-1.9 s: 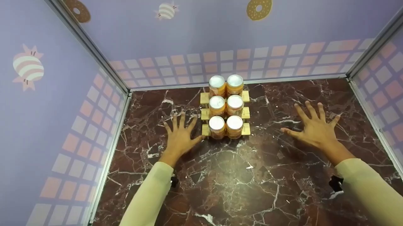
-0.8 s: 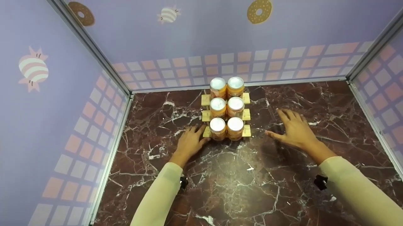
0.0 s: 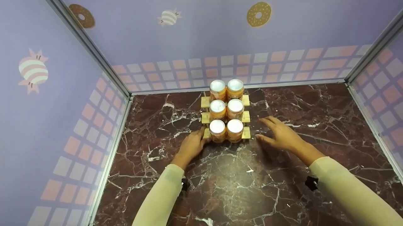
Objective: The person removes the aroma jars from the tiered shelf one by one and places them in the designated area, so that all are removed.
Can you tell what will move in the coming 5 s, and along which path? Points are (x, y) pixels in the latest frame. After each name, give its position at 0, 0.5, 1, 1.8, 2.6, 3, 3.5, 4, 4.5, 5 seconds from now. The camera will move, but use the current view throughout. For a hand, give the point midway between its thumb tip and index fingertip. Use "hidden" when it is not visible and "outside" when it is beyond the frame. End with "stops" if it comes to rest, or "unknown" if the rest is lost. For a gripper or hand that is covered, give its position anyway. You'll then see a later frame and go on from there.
right hand: (255, 125) (245, 126) (237, 127) (233, 126) stops

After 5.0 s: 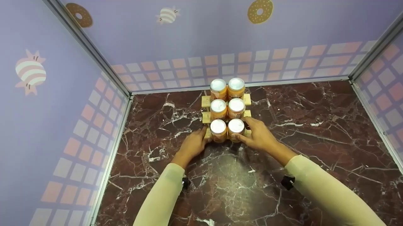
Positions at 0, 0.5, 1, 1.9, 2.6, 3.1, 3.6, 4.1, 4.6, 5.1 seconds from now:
orange can with silver top: (236, 129) (237, 129) (237, 129) (254, 125) (264, 119) stops
right hand: (233, 127) (233, 127) (233, 129) (251, 124) (261, 118) (260, 116) stops

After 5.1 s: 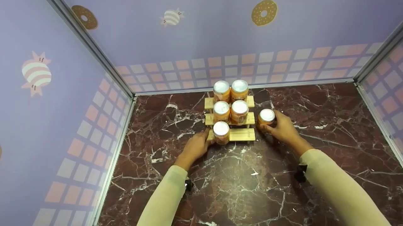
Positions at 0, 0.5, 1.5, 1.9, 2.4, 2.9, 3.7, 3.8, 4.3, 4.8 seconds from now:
right hand: (263, 116) (264, 116) (264, 115) (264, 112) (256, 116) (250, 122) (237, 131) (235, 132) (227, 133) (222, 130)

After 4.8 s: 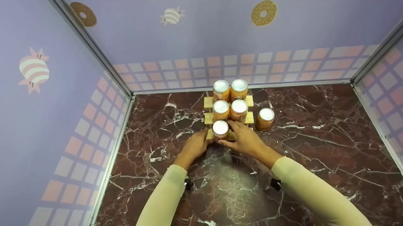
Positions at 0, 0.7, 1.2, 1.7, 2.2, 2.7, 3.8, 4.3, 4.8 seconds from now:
orange can with silver top: (220, 131) (220, 131) (221, 130) (221, 131) (223, 132) (228, 132) (241, 134) (249, 133) (254, 132)
right hand: (221, 129) (218, 130) (218, 130) (218, 130) (221, 130) (224, 130) (238, 132) (246, 131) (251, 129)

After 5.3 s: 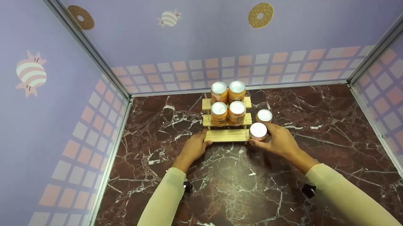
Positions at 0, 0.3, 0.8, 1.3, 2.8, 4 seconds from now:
orange can with silver top: (258, 133) (260, 132) (264, 133) (269, 132) (279, 125) (281, 119)
right hand: (254, 129) (257, 130) (261, 131) (266, 131) (277, 124) (279, 117)

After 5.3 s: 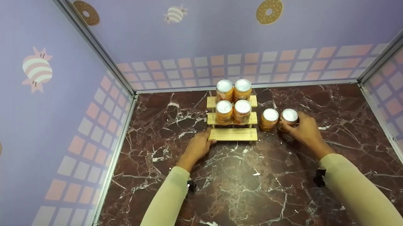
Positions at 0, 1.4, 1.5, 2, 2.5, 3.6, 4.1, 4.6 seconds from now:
right hand: (286, 116) (284, 109) (284, 109) (276, 108) (264, 110) (247, 113) (243, 111) (241, 109)

